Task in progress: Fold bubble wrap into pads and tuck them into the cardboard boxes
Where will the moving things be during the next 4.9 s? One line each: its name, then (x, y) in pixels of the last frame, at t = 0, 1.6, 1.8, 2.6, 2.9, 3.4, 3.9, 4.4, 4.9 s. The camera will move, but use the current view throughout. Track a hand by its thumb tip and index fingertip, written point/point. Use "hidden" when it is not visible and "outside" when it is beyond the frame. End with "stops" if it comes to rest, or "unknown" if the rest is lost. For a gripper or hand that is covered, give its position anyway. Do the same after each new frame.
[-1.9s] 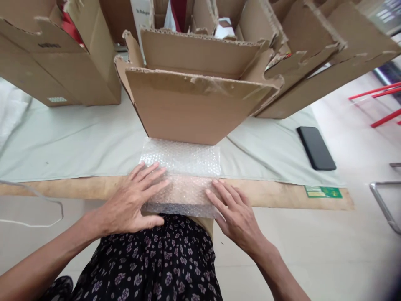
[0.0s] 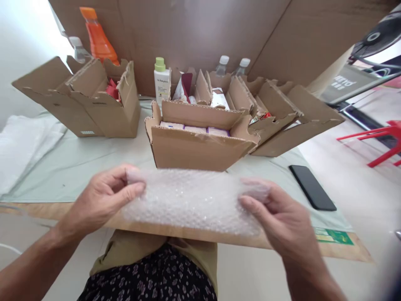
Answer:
wide bubble wrap sheet: (193, 201) (201, 136) (200, 133) (149, 88) stops
cardboard box with purple-and-white packs: (197, 138) (197, 138) (197, 138) (227, 163) (152, 140) (110, 161) (124, 149) (144, 123) (151, 107)
left hand: (144, 184)/(143, 187) (172, 109)/(171, 114) (181, 111)/(174, 116) (182, 189)/(163, 150) (131, 171)/(111, 145) (119, 212)/(80, 191) unknown
right hand: (242, 196)/(241, 181) (235, 120)/(243, 132) (228, 124)/(238, 139) (250, 185)/(256, 172) (202, 162)/(206, 141) (161, 137)/(167, 121) (154, 138)/(162, 118) (165, 154)/(162, 144) (164, 160)/(161, 153)

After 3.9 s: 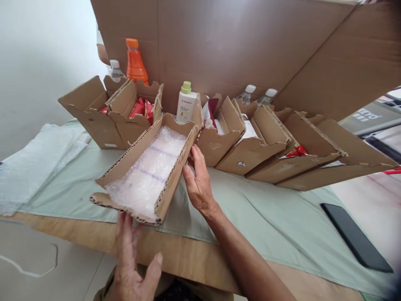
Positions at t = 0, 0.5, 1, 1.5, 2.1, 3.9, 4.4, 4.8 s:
cardboard box with purple-and-white packs: (150, 174) (169, 145) (178, 130) (179, 128) (180, 115) stops
barcoded cardboard box with red snack bags: (137, 113) (137, 113) (137, 113) (137, 113) (132, 113) (223, 170) stops
narrow bubble wrap strip: hidden hidden hidden hidden hidden (35, 156) (25, 154) (110, 243)
right hand: (185, 167)/(191, 144) (184, 177)/(181, 165) (182, 183)/(179, 174) (170, 172)/(166, 156) (143, 125)/(137, 120) unknown

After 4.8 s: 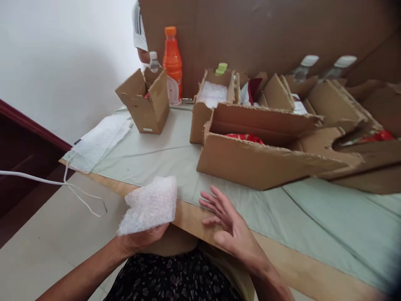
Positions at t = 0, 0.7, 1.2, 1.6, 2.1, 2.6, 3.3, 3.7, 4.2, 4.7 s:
narrow bubble wrap strip: (150, 205) (206, 210) (230, 214) (236, 216) (234, 218) (235, 239) (233, 255) (234, 254) (230, 224) (229, 220)
left hand: (161, 214)/(169, 212) (173, 207)/(171, 195) (177, 192)/(184, 187) (188, 198)/(190, 195) (187, 199)/(188, 191) (189, 200)/(190, 189) (219, 194)/(228, 192) outside/(235, 282) (209, 232)/(216, 215) (211, 233)/(219, 227)
right hand: (213, 234)/(210, 186) (236, 215)/(249, 197) (266, 230)/(283, 217) (284, 234)/(298, 220) (282, 240)/(291, 223) (275, 281)/(285, 257) outside outside/(238, 297) (230, 277)/(227, 254) (243, 251)/(240, 238)

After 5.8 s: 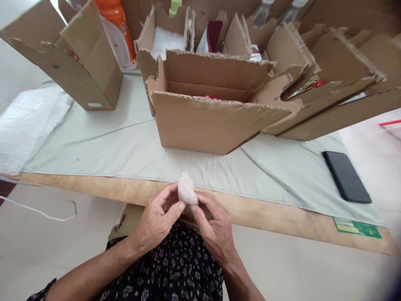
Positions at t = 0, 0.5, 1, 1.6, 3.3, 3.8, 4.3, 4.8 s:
barcoded cardboard box with red snack bags: (210, 106) (210, 106) (213, 112) (218, 99) (150, 149) (150, 173) (101, 128) (120, 86)
narrow bubble wrap strip: (187, 190) (230, 191) (240, 103) (97, 33) stops
left hand: (182, 202)/(186, 188) (193, 191)/(203, 167) (175, 132)/(188, 124) (161, 133)/(132, 93) (118, 186)/(98, 165) (142, 219)/(118, 198) (142, 197)/(103, 181) (141, 140)/(123, 113)
right hand: (195, 204)/(191, 197) (256, 189)/(248, 185) (237, 95)/(252, 104) (368, 97)/(355, 88) (182, 171)/(189, 155) (177, 154)/(180, 136) (139, 115)/(135, 84) (152, 135)/(144, 126)

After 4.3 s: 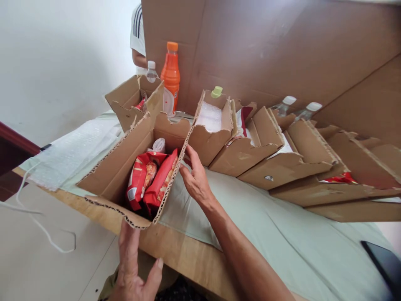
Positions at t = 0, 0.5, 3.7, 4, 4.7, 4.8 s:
barcoded cardboard box with red snack bags: (141, 167) (165, 134) (171, 127) stops
long bubble wrap strip: hidden hidden (79, 141) (130, 159) (131, 241) (131, 242)
left hand: (159, 252)/(132, 225) (172, 185)/(166, 160) (65, 145)/(69, 149) (97, 203)/(109, 193) (134, 281)/(152, 279) (131, 283)/(150, 281)
right hand: (179, 165)/(182, 141) (179, 179)/(174, 169) unknown

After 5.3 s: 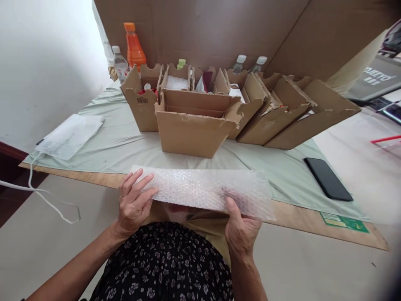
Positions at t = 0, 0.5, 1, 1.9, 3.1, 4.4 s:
long bubble wrap strip: (200, 191) (192, 172) (182, 197) (155, 174) (147, 157) (149, 167)
left hand: (147, 190)/(157, 191) (150, 182)/(154, 172) (146, 181)/(151, 170) (140, 146)/(141, 136) (135, 178)/(135, 165) (139, 181)/(142, 172)
right hand: (227, 195)/(231, 189) (233, 186)/(237, 180) (202, 237)/(203, 214) (155, 242)/(145, 213) (158, 185)/(150, 175) (157, 180)/(151, 171)

